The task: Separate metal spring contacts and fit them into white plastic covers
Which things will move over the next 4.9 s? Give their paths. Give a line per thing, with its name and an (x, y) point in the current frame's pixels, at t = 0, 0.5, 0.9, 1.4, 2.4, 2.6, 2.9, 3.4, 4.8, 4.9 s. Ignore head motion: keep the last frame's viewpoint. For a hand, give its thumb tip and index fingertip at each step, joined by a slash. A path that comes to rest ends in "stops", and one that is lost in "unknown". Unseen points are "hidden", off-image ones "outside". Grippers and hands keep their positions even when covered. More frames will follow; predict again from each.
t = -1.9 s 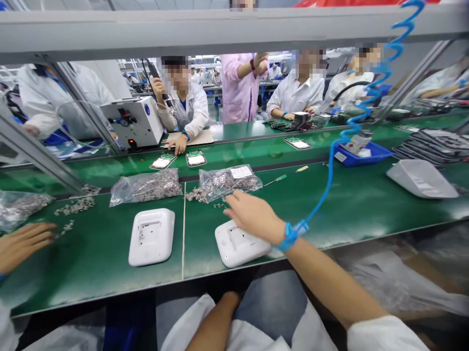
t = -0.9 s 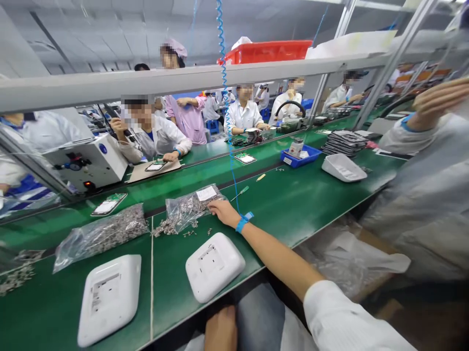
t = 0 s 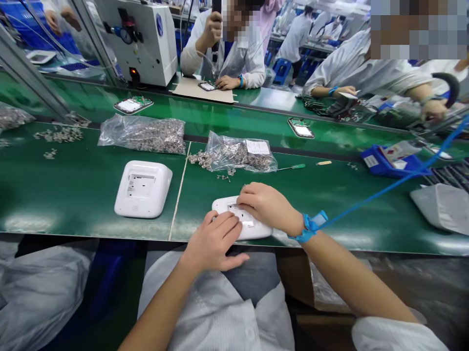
white plastic cover: (240, 217) (240, 218) (240, 218) (236, 216) (243, 220) (236, 227) (211, 217) (197, 199) (121, 187) (121, 187)
white plastic cover: hidden hidden hidden hidden hidden hidden hidden hidden (288, 216) (258, 220)
left hand: (248, 255)/(245, 227) (249, 258)/(244, 228) (247, 256)/(244, 228) (245, 251)/(244, 227) (247, 254)/(243, 231) (243, 266)/(239, 238) (228, 257)/(213, 224) (220, 226)/(201, 203) (221, 231)/(217, 206) (225, 248)/(223, 211)
right hand: (240, 203)/(242, 206) (246, 205)/(244, 209) (245, 207)/(242, 211) (240, 209)/(240, 214) (274, 185)/(274, 187) (274, 186)/(274, 188) (271, 191)/(270, 191) (272, 191)/(271, 191) (263, 218)/(270, 201) (240, 222)/(243, 204)

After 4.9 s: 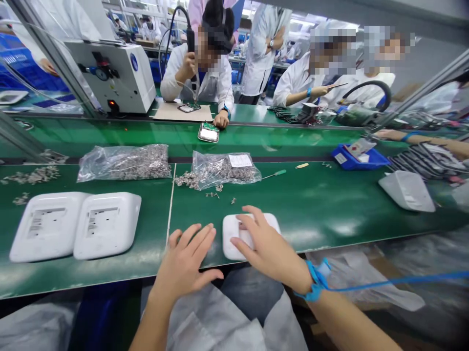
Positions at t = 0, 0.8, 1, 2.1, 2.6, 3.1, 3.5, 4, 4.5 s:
white plastic cover: (251, 236) (241, 238) (240, 238) (239, 239) (238, 241) (179, 226) (154, 218) (114, 224) (114, 224)
small metal spring contact: hidden (237, 209) (237, 225) (237, 227) hidden hidden hidden hidden hidden
left hand: (223, 273)/(216, 232) (255, 287)/(240, 246) (261, 277)/(240, 253) (260, 278)/(241, 252) (254, 275)/(236, 251) (206, 261)/(183, 229) (185, 227)/(161, 223) (163, 221)/(144, 216) (199, 232)/(193, 214)
right hand: (234, 241)/(235, 222) (241, 208)/(237, 210) (243, 225)/(241, 227) (241, 226)/(240, 230) (285, 211)/(285, 215) (274, 213)/(277, 217) (273, 214)/(275, 218) (269, 210)/(271, 217) (253, 209)/(264, 194)

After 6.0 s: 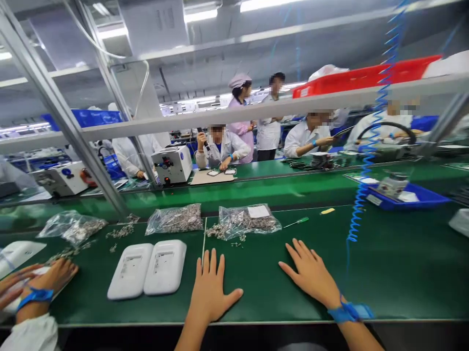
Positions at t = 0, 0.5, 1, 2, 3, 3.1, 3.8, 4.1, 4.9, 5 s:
left hand: (239, 292)/(223, 257) (229, 234)/(228, 234) (231, 238)/(233, 232) (246, 246)/(246, 249) (228, 240)/(232, 243) (230, 242)/(234, 243) (242, 245)/(243, 248) (238, 239)/(237, 242) (213, 226)/(217, 225) (212, 226)/(215, 223)
right hand: (283, 265)/(288, 247) (231, 233)/(232, 237) (237, 241)/(238, 241) (248, 229)/(244, 230) (245, 235)/(248, 232) (245, 235)/(247, 236) (247, 240)/(246, 242) (249, 229)/(242, 227) (251, 236)/(249, 239) (251, 235)/(249, 238)

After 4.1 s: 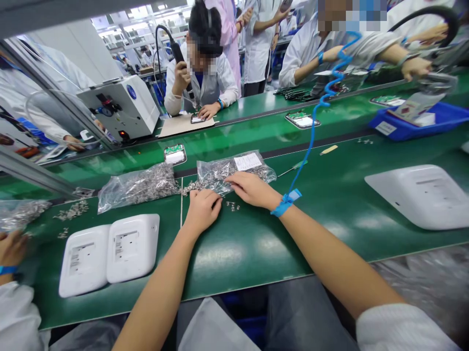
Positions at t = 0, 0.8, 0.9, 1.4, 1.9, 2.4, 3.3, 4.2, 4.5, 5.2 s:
tangled clump of metal spring contacts: (191, 186) (194, 189) (194, 187) (191, 185) (180, 186) (198, 197) (207, 199) (208, 204) (206, 203) (195, 198)
left hand: (220, 199)/(219, 202) (186, 188)/(192, 186) (185, 188)/(189, 184) (190, 184)/(189, 184) (171, 181)/(184, 180) (182, 179)/(213, 179) (193, 178)/(216, 185) (215, 191)/(211, 190) (217, 194)/(212, 192) (214, 192)/(207, 191)
right hand: (233, 185)/(224, 183) (236, 192)/(234, 196) (237, 191)/(233, 194) (239, 194)/(240, 197) (228, 189)/(227, 188) (214, 207)/(213, 198) (227, 186)/(223, 189) (215, 199)/(218, 195) (215, 199)/(218, 196) (218, 195)/(222, 196)

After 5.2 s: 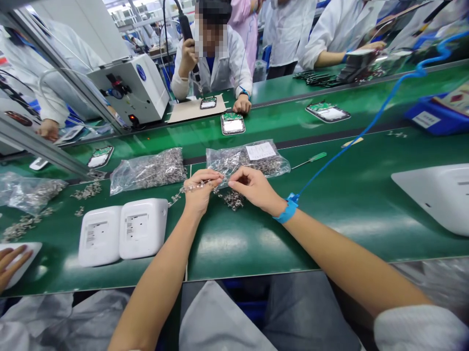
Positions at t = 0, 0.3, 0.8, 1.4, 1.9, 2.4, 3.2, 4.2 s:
tangled clump of metal spring contacts: (204, 186) (205, 192) (226, 192) (228, 192) (201, 183) (206, 195) (218, 202) (218, 202)
left hand: (224, 181)/(217, 179) (228, 182)/(226, 181) (226, 182)/(232, 185) (228, 184)/(231, 187) (195, 168)/(193, 170) (208, 172)/(206, 171) (228, 181)/(218, 177) (227, 182)/(225, 176)
right hand: (228, 184)/(232, 185) (229, 184)/(233, 185) (227, 181)/(237, 181) (230, 178)/(236, 178) (225, 186)/(230, 186) (221, 197)/(220, 193) (231, 176)/(234, 178) (231, 179)/(232, 180)

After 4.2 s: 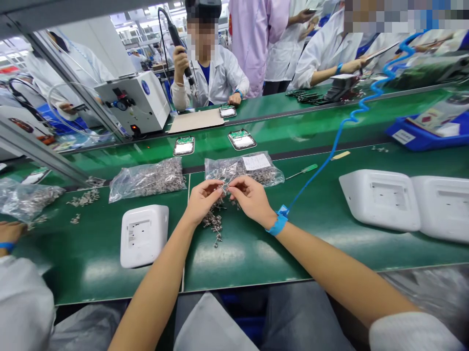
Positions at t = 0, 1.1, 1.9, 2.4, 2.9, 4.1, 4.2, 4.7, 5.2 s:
tangled clump of metal spring contacts: (216, 210) (217, 209) (222, 206) (214, 209) (224, 201) (229, 200) (228, 200) (227, 200) (227, 196)
left hand: (225, 190)/(223, 184) (220, 189)/(220, 193) (225, 195)/(229, 194) (206, 183)/(207, 182) (224, 192)/(225, 190) (221, 193)/(225, 192) (220, 192)/(225, 191) (218, 187)/(221, 188) (220, 188)/(222, 188)
right hand: (229, 187)/(230, 188) (229, 185)/(232, 186) (230, 187)/(236, 186) (251, 192)/(250, 196) (224, 196)/(224, 186) (227, 187)/(230, 188) (226, 188)/(229, 189) (223, 194)/(227, 190) (224, 191)/(230, 186)

